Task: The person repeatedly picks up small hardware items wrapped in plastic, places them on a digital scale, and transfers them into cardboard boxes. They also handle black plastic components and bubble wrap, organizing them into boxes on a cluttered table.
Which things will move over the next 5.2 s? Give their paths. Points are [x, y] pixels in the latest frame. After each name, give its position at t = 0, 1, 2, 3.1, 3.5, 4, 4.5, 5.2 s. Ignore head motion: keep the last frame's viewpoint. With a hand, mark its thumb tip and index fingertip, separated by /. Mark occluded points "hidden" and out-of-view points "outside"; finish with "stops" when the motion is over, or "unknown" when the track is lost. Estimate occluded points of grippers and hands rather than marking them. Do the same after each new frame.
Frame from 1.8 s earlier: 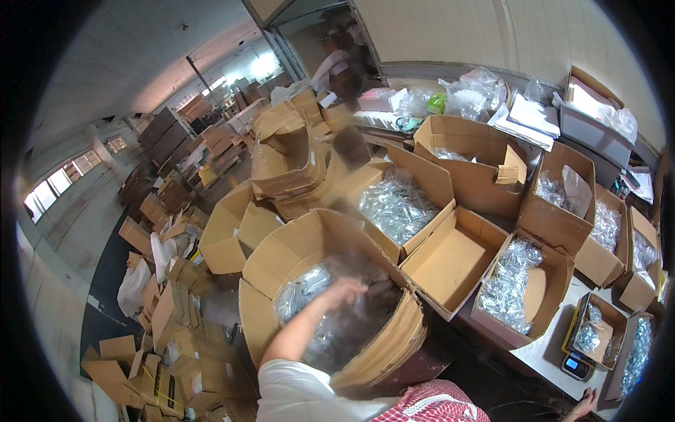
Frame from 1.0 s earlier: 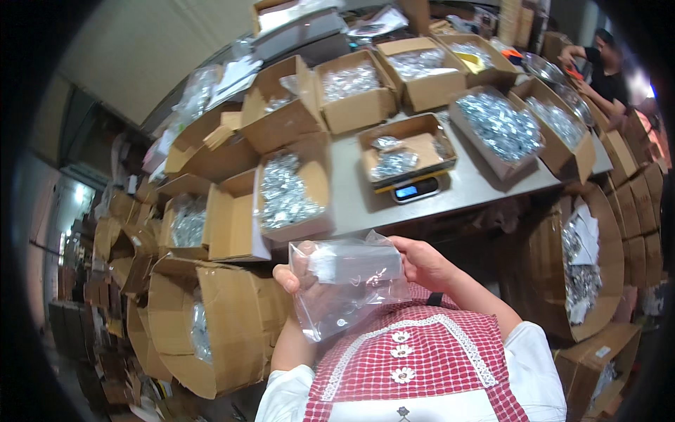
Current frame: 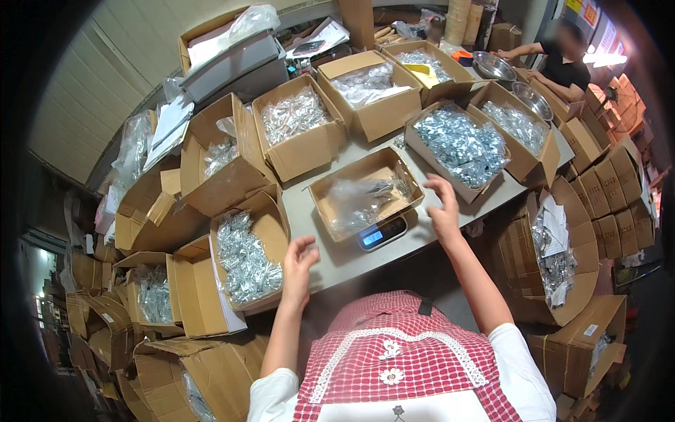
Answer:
shallow cardboard tray with yellow outside: [366, 192] [366, 192] [377, 192] [545, 94] [554, 85] [372, 181] [401, 185] [401, 185]
clear zip bag with white contents: [361, 202] [361, 202] [387, 207] hidden hidden hidden hidden hidden
left hand: [316, 250]/[313, 239] [340, 275]/[338, 267] [317, 240]/[303, 224] [510, 171]/[505, 167] [505, 186]/[502, 181] [468, 247]/[465, 241] [471, 256]/[469, 250] [559, 334]/[561, 330]
right hand: [431, 207]/[427, 185] [449, 239]/[448, 222] [442, 194]/[431, 189] [557, 118]/[558, 101] [571, 116]/[574, 113] [412, 180]/[403, 185] [495, 224]/[487, 227] [599, 346]/[599, 344]

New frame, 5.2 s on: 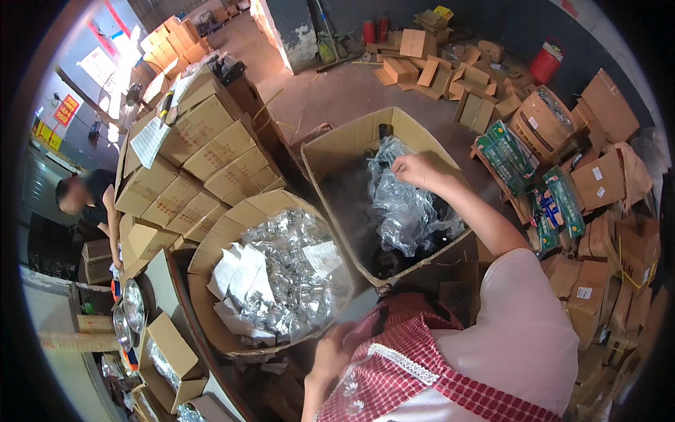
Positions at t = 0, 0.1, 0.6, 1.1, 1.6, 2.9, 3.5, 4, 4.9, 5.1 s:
bunch of black plastic parts in clear bags: hidden hidden hidden hidden hidden [380, 204] [395, 203] [399, 167] [364, 227] [331, 246]
left hand: [354, 336]/[351, 325] [348, 328]/[346, 319] [343, 319]/[320, 306] [334, 311]/[314, 303] [344, 296]/[331, 288] [353, 283]/[352, 272] [372, 224]/[359, 204] [386, 255]/[389, 244] [383, 236]/[350, 232] [373, 254]/[360, 241]
right hand: [393, 176]/[390, 173] [383, 192]/[379, 190] [366, 243]/[352, 229] [360, 231]/[349, 218] [353, 235]/[347, 228] [380, 217]/[377, 217] [395, 168]/[371, 182] [402, 151]/[386, 154] [375, 235]/[358, 229] [337, 258]/[315, 236]

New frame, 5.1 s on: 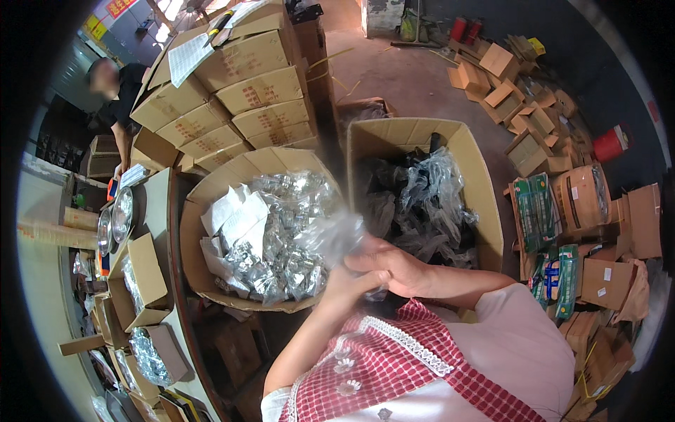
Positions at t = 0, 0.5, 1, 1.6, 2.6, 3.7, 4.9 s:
bunch of black plastic parts in clear bags: [343, 248] [295, 289] [299, 294] [293, 286] [289, 294] [255, 296] [127, 209]
left hand: [382, 276]/[373, 249] [297, 289]/[309, 266] [299, 292]/[309, 272] [295, 289]/[306, 268] [289, 291]/[299, 276] [244, 282]/[255, 265] [125, 214]/[129, 211]
right hand: [346, 271]/[330, 230] [386, 209]/[374, 193] [410, 229]/[401, 233] [372, 184]/[357, 179] [332, 212]/[331, 212] [350, 171]/[343, 175] [339, 268]/[341, 262]

